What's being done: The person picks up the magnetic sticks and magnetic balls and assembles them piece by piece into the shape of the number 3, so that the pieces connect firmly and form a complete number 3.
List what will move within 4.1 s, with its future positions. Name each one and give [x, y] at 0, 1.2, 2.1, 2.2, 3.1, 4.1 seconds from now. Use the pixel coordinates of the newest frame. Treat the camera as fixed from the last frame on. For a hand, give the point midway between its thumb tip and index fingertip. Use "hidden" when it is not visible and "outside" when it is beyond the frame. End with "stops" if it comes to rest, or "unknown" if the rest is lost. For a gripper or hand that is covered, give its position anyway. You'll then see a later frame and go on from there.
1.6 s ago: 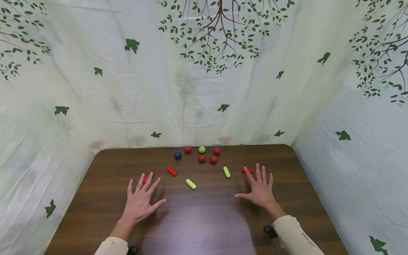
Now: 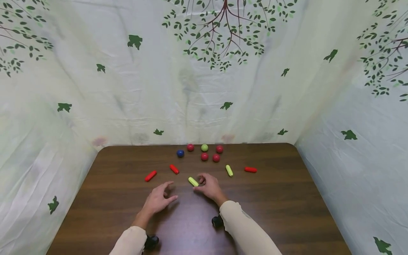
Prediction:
yellow-green magnetic stick: [193, 182] [197, 192] [202, 205] [202, 206] [200, 216] [201, 220]
left hand: [170, 189] [182, 195] [194, 206] [194, 207] [192, 217] [194, 221]
right hand: [190, 183] [195, 194] [200, 206] [199, 207] [198, 217] [199, 221]

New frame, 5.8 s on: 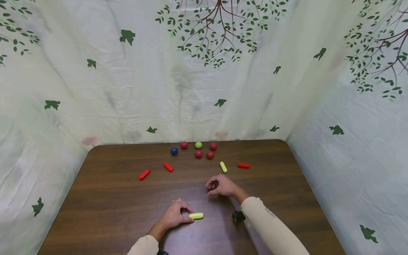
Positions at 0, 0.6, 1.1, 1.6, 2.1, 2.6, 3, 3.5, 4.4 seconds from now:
red magnetic ball: [210, 155] [210, 155] [210, 154] [209, 156] [209, 161] [212, 177] [215, 189] [215, 202] [211, 212]
right hand: [201, 191] [206, 158] [203, 155] [202, 158] [202, 162] [205, 177] [208, 189] [208, 201] [204, 213]

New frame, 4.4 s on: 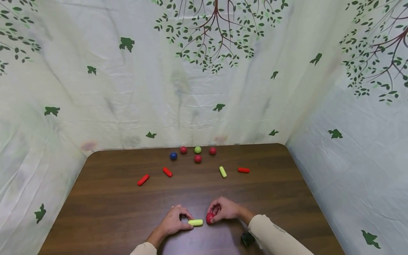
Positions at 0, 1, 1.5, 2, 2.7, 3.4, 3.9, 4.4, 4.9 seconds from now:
left hand: [188, 224] [189, 223] [189, 223] [189, 222] [189, 222] [186, 210] [190, 173] [194, 158] [194, 160]

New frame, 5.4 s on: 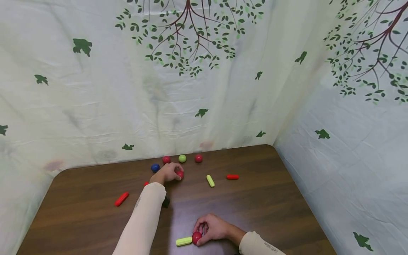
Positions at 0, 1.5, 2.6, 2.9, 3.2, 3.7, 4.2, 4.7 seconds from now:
red magnetic ball: [180, 174] [163, 224] [163, 244] [165, 246] stops
left hand: [176, 176] [158, 226] [157, 246] [160, 248] [162, 248] stops

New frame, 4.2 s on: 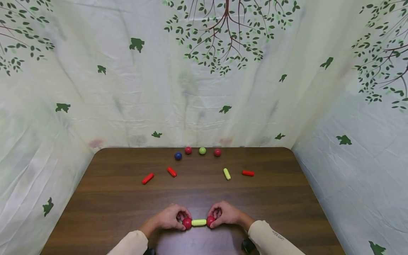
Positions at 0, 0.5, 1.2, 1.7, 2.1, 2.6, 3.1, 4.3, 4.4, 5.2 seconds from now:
left hand: [182, 224] [183, 224] [190, 224] stops
right hand: [203, 221] [203, 221] [204, 222] [204, 221] [204, 221] [204, 220] [217, 192] [218, 173] stops

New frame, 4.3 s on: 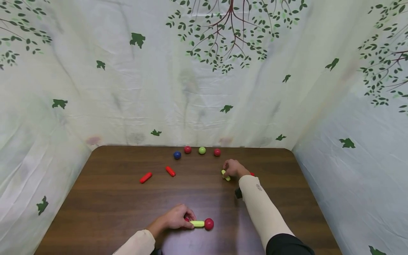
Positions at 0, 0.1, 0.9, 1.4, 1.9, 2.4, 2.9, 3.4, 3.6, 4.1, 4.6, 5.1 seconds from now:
yellow-green magnetic stick: [226, 175] [225, 175] [225, 178] [225, 184] [220, 190] [217, 195] [214, 200] [210, 206] stops
right hand: [218, 173] [217, 174] [217, 176] [217, 180] [213, 187] [210, 192] [207, 198] [203, 203] stops

